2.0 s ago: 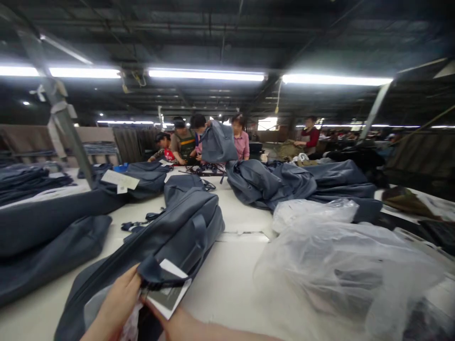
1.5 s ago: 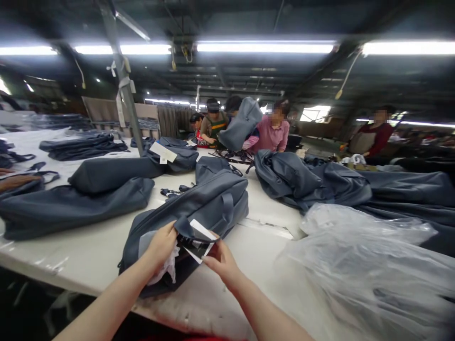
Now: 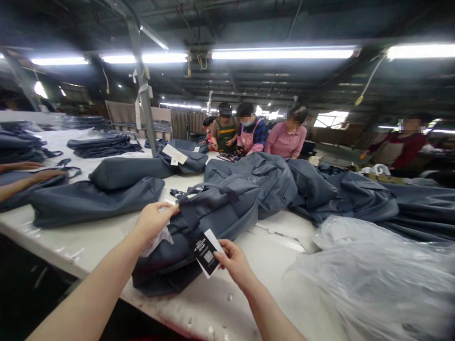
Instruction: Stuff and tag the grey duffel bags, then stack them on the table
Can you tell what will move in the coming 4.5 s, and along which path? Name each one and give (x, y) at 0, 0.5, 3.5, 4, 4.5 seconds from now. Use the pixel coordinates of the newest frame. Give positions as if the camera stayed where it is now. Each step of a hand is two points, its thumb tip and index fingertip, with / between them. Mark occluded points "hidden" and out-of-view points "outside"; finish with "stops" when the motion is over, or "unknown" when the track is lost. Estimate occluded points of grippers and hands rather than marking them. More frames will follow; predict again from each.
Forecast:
grey duffel bag: (196, 230) (196, 225) (214, 244) (219, 241) (213, 262)
black and white hang tags: (209, 253) (205, 249) (191, 257) (189, 267) (188, 278)
crumpled white cloth: (151, 237) (60, 302) hidden hidden hidden
left hand: (177, 203)/(176, 211) (88, 250)/(91, 256) unknown
right hand: (214, 252)/(213, 246) (222, 256)/(222, 251) (235, 234)/(240, 223) (236, 236)/(240, 224) (239, 239)/(239, 217)

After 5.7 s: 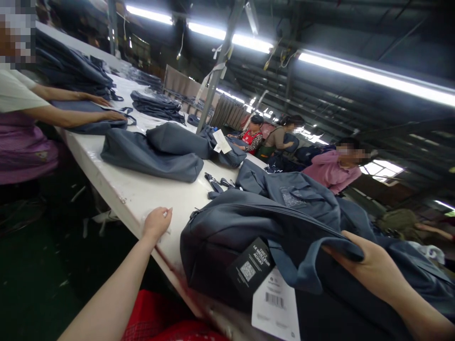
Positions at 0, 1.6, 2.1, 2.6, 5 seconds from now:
grey duffel bag: (291, 275) (298, 273) (283, 275) (271, 276) (208, 126)
grey duffel bag: (299, 197) (299, 197) (299, 197) (299, 197) (308, 205)
black and white hang tags: (266, 289) (273, 263) (264, 287) (254, 313) hidden
right hand: (325, 247)/(338, 257) (364, 252)/(356, 247) unknown

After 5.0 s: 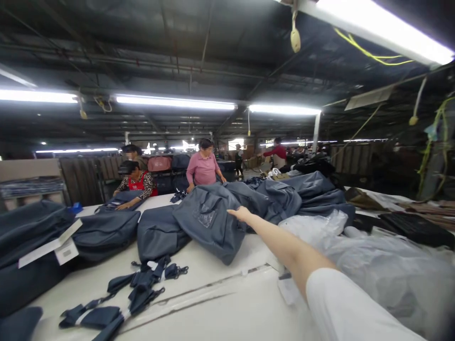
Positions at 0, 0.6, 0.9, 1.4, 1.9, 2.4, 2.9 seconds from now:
grey duffel bag: (211, 220) (205, 284) (192, 319) outside outside outside outside
right hand: (229, 215)/(239, 214) outside unknown

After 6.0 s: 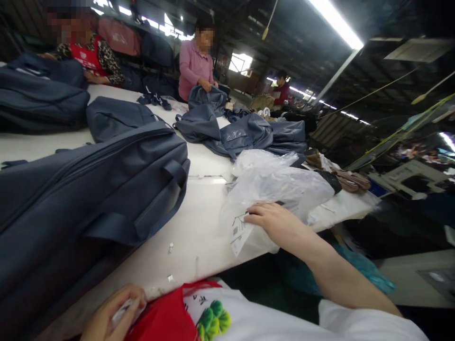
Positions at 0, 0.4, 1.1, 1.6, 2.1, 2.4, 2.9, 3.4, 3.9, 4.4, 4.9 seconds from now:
black and white hang tags: (240, 233) (182, 270) (174, 238) (171, 244) (161, 258) (154, 261) (157, 270) (134, 293) outside (35, 319) (86, 262)
crumpled white cloth: hidden hidden hidden (126, 293) (155, 272) (147, 272) (139, 281) (132, 318) outside outside (62, 272)
right hand: (256, 218)/(242, 218) (201, 241)/(182, 242) (190, 239)/(184, 224) (179, 254)/(177, 253) (172, 265)/(172, 267) (174, 268)/(172, 278) (172, 258)/(164, 265) (174, 238)/(160, 246) (107, 273)/(104, 273) (39, 204)/(33, 209) (12, 220)/(69, 227)

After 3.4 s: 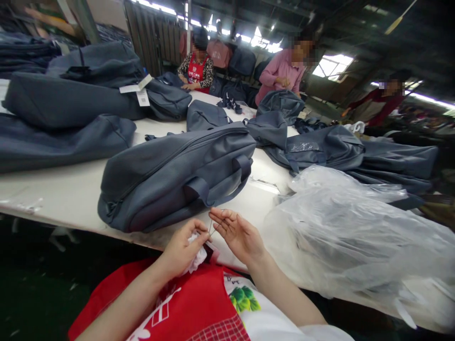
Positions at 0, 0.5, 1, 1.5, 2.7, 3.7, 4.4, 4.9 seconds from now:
grey duffel bag: (178, 177) (178, 177) (188, 172) (189, 176) (185, 173) stops
black and white hang tags: (201, 239) (173, 270) (172, 216) (190, 200) (185, 211) (208, 209) (214, 205) (213, 203)
crumpled white cloth: (196, 255) (156, 275) (153, 217) (181, 200) (172, 201) (178, 216) (174, 206) (172, 204)
left hand: (207, 232)/(205, 235) (180, 246)/(181, 262) (168, 185)/(172, 192) (189, 191)/(187, 190) (181, 170)/(177, 186) (183, 179)/(193, 186) (175, 177)/(174, 193) (169, 173)/(174, 183)
right hand: (236, 215)/(224, 216) (194, 215)/(188, 215) (191, 156)/(181, 159) (183, 160)/(193, 175) (199, 237)/(186, 207) (220, 212)/(210, 203) (221, 201)/(216, 199) (219, 200)/(214, 199)

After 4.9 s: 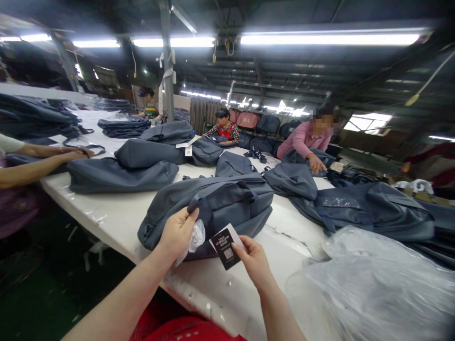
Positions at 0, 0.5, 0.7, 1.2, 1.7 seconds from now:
black and white hang tags: (227, 246) (215, 256) (221, 260) (219, 252) (217, 249)
crumpled white cloth: (195, 237) (199, 244) (203, 250) (198, 255) (196, 256)
left hand: (198, 210)/(199, 219) (199, 214)/(206, 215) (205, 221)/(211, 218) (203, 222)/(212, 213) (202, 224)/(210, 214)
right hand: (233, 244)/(230, 242) (224, 234)/(223, 225) (219, 221)/(218, 220) (215, 221)/(211, 219) (215, 221)/(213, 221)

